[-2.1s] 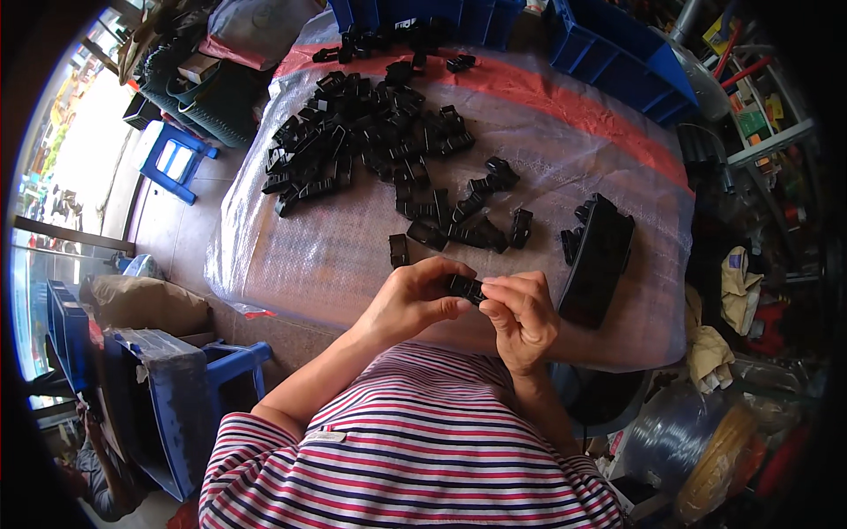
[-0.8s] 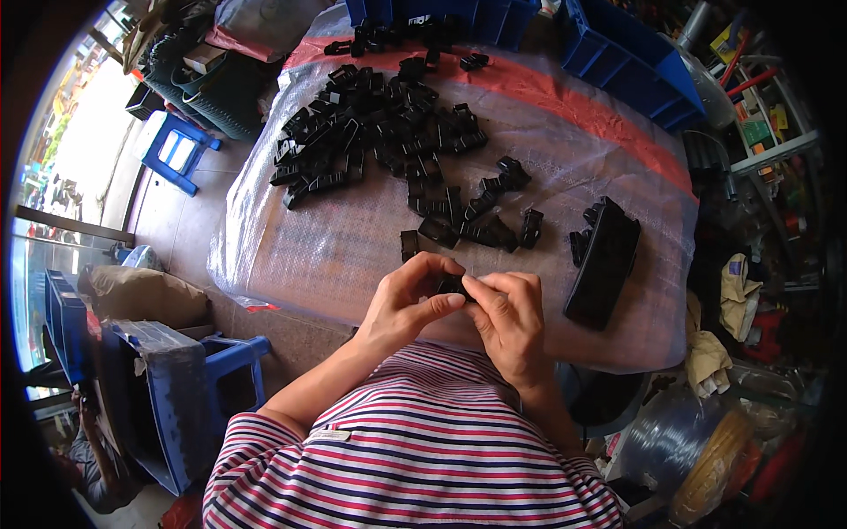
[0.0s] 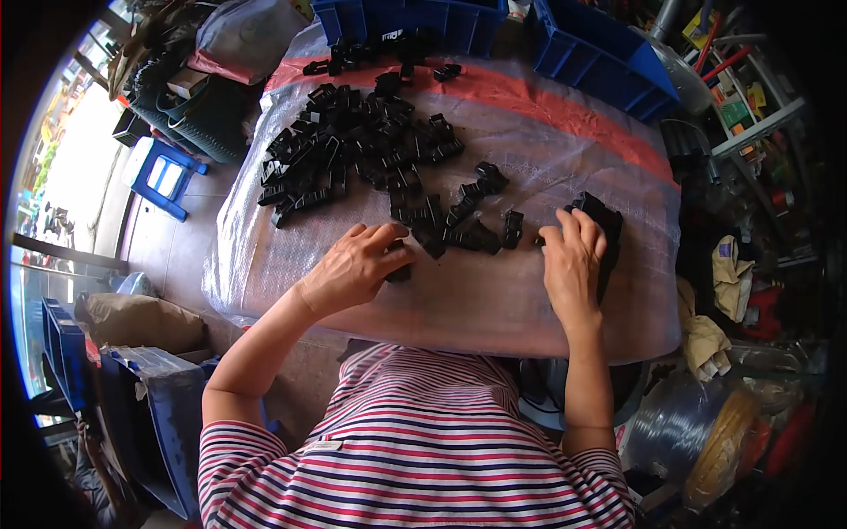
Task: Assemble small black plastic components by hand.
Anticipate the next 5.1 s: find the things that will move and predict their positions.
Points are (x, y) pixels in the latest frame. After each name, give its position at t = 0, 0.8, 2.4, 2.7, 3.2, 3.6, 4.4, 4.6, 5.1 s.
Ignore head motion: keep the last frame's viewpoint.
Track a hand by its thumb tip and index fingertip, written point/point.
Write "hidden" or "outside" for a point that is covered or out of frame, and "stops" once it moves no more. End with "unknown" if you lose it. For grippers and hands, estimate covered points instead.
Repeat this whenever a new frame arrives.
black smartphone: (606, 245) (606, 245) (541, 266) (553, 241) stops
black plastic clip: hidden (414, 277) hidden hidden (430, 257) (420, 264) (413, 26) hidden hidden
black plastic clip: (397, 261) (440, 274) hidden hidden hidden hidden hidden hidden hidden
left hand: (380, 267)/(412, 248) (439, 291)/(438, 252) (455, 259)/(458, 244) (452, 276)/(461, 260) (451, 270)/(449, 242) (445, 277)/(435, 244) outside/(416, 9) outside (430, 268)/(427, 233)
right hand: (549, 245)/(549, 228) (452, 291)/(457, 262) (509, 316)/(552, 262) (588, 259)/(595, 248) (505, 284)/(524, 255) (459, 288)/(465, 261) (613, 258)/(609, 237) (620, 280)/(611, 249) (603, 275)/(610, 253)

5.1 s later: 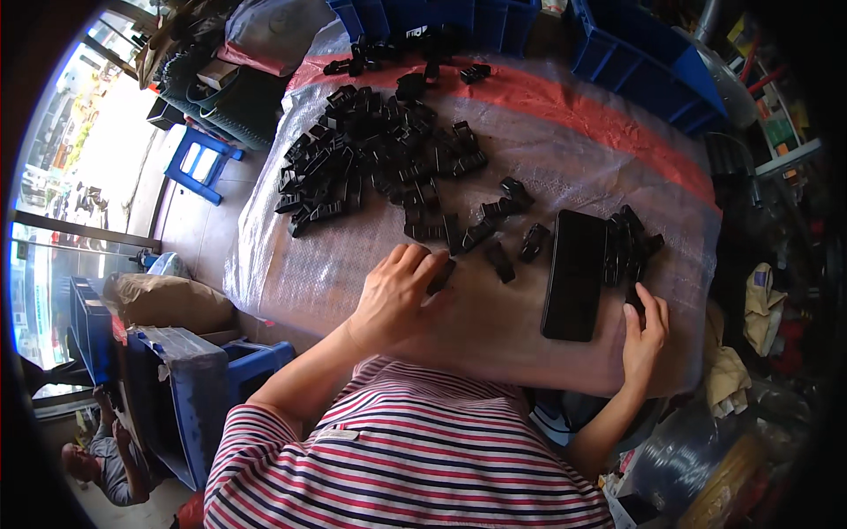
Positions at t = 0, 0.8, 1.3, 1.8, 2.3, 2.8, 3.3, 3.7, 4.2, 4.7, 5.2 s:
black plastic clip: (441, 275) (468, 304) (482, 294) (428, 294) (375, 274) (425, 274) (425, 289) (424, 293) (313, 255) (419, 274) (432, 275)
black plastic clip: hidden hidden hidden hidden (401, 251) (460, 266) (470, 283) (457, 284) hidden hidden hidden
left hand: (446, 288)/(445, 252) (461, 268)/(475, 278) (461, 287)/(489, 271) (436, 295)/(446, 276) (398, 265)/(408, 239) (443, 276)/(458, 238) (461, 301)/(477, 260) (456, 295)/(466, 258) (337, 259)/(335, 223) (424, 276)/(441, 250) (447, 277)/(458, 244)
right hand: (628, 306)/(639, 284) (477, 319)/(486, 290) (484, 305)/(494, 276) (442, 305)/(451, 276) (423, 277)/(423, 256) (635, 278)/(648, 266) (489, 306)/(498, 286) (470, 307)/(476, 286) (404, 218)/(416, 195) (639, 261)/(639, 240) (654, 267)/(657, 261)

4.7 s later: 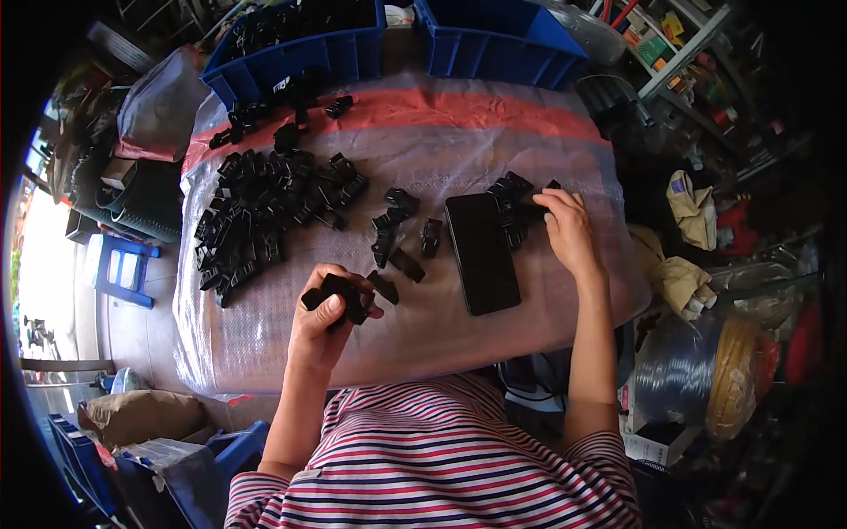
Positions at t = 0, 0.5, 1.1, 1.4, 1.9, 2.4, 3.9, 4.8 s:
black plastic clip: (328, 299) (342, 297) (354, 307) (346, 304) (353, 231) hidden hidden hidden
left hand: (336, 301)/(347, 275) (359, 296)/(361, 264) (382, 310)/(381, 275) (378, 307)/(372, 270) (363, 219)/(365, 201) outside (329, 300)/(352, 265) (358, 310)/(355, 277)
right hand: (539, 216)/(530, 197) (557, 215)/(557, 209) (403, 301)/(394, 276) (389, 303)/(376, 284) (389, 252)/(394, 207) (567, 202)/(566, 189) (518, 203)/(526, 186) (366, 304)/(371, 271)

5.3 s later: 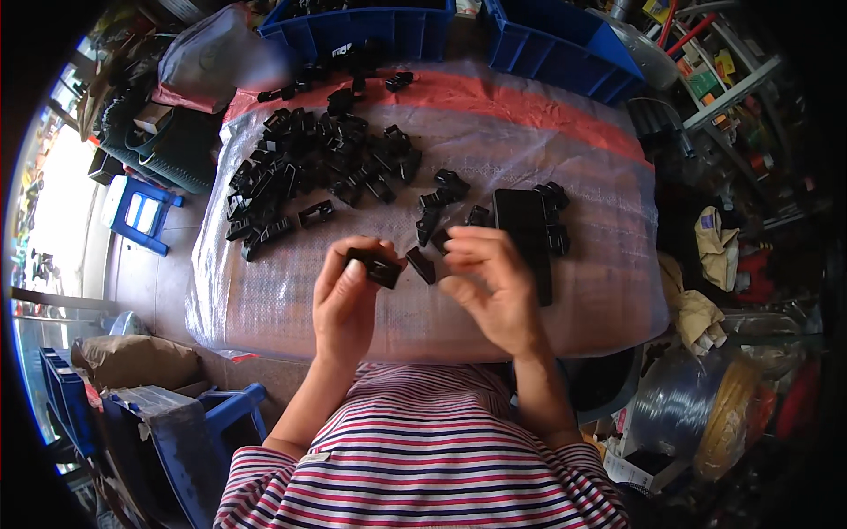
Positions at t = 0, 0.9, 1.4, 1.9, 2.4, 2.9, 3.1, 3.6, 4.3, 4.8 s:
black plastic clip: (375, 267) (411, 287) (386, 287) (393, 272) (285, 229) (381, 247) (406, 286) (400, 298) (385, 289) (387, 288)
black plastic clip: (316, 213) (316, 213) (316, 213) (316, 213) (316, 213) (403, 233) (426, 242) (422, 258) (414, 260) (419, 255)
left hand: (355, 272)/(362, 243) (402, 277)/(422, 236) (398, 273)/(405, 231) (399, 270)/(393, 244) (319, 233)/(303, 204) (404, 240)/(392, 222) (419, 249)/(418, 227) (407, 257)/(416, 235) (398, 265)/(402, 239) (408, 265)/(411, 239)
right hand: (468, 269)/(474, 238) (439, 294)/(459, 271) (424, 280)/(429, 258) (407, 293)/(415, 252) (557, 228)/(561, 213) (474, 263)/(483, 234) (434, 263)/(441, 241) (431, 278)/(439, 250) (432, 279)/(438, 252) (433, 270)/(437, 244)

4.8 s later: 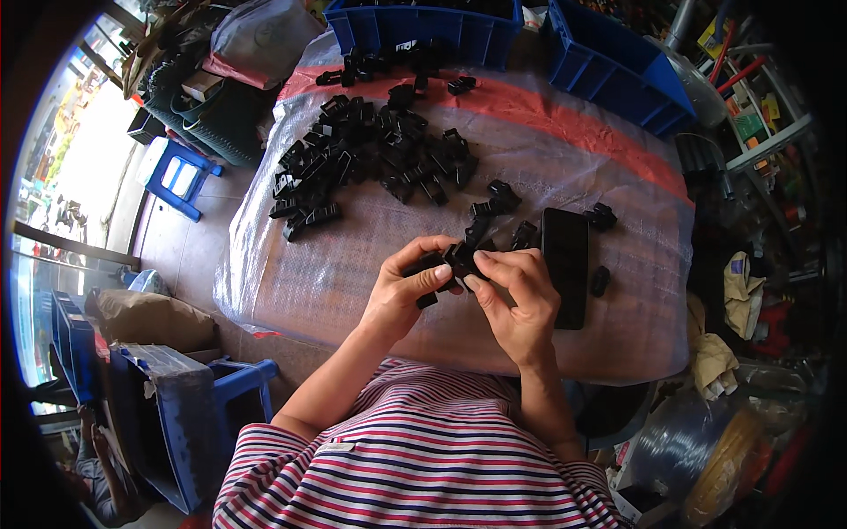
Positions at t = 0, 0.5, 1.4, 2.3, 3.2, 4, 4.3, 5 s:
black plastic clip: (425, 288) (426, 262) hidden hidden hidden hidden hidden hidden
black plastic clip: (461, 261) (455, 243) hidden hidden hidden hidden hidden hidden
black plastic clip: hidden hidden hidden (422, 224) (473, 262) (438, 240) (424, 183) (434, 270)
left hand: (448, 268)/(454, 243) (455, 258)/(453, 228) outside (407, 211)/(412, 203) (459, 276)/(461, 243) (445, 242)/(442, 221) (430, 187)/(442, 171) (443, 262)/(458, 241)
right hand: (472, 277)/(480, 252) (467, 269)/(472, 247) (638, 273)/(638, 261) (599, 276)/(611, 260) (480, 282)/(497, 254) (578, 282)/(589, 262) (605, 290)/(610, 272) (562, 287)/(577, 266)

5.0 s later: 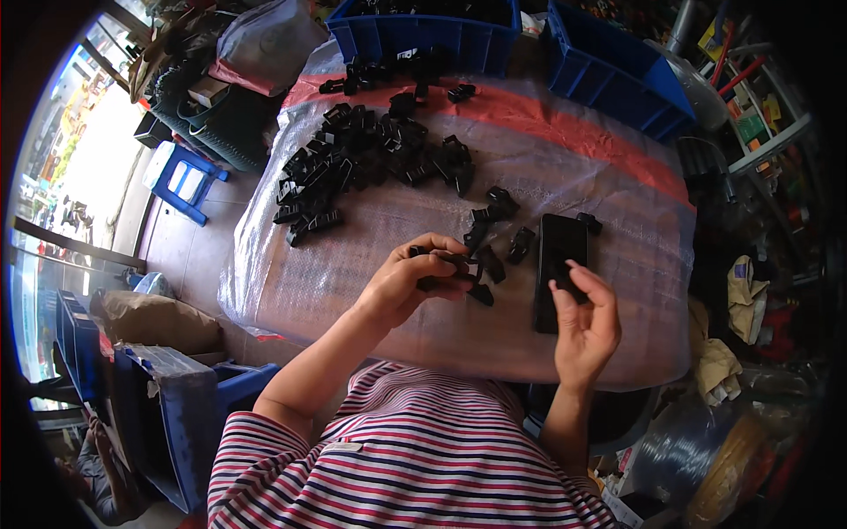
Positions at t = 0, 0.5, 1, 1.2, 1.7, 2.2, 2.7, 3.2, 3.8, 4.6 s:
black plastic clip: (434, 275) (443, 282) (427, 267) (372, 209) (401, 223) (433, 239) (391, 273) (390, 190) hidden hidden
small black plastic insert: (589, 224) (589, 224) (589, 224) (598, 231) (616, 263) (516, 245) (443, 272) hidden hidden hidden
pile of black plastic clips: (355, 157) (355, 157) (355, 157) (355, 157) (355, 157) (355, 157) (355, 157) (355, 157) (355, 157) (346, 187)
left hand: (443, 267)/(458, 247) (472, 290)/(478, 264) (418, 252)/(430, 243) (350, 196)/(373, 172) (458, 258)/(480, 242) (467, 265)/(467, 225) (429, 281)/(426, 255) (417, 188)/(409, 167) outside (291, 194)/(277, 163)
right hand: (560, 293)/(576, 272) (478, 299)/(484, 283) (546, 259)/(549, 235) (599, 241)/(596, 224) (620, 268)/(624, 257) (517, 268)/(533, 238) (449, 288)/(456, 261) (465, 234)/(477, 185) (532, 169)/(527, 152) (417, 166)/(400, 147)

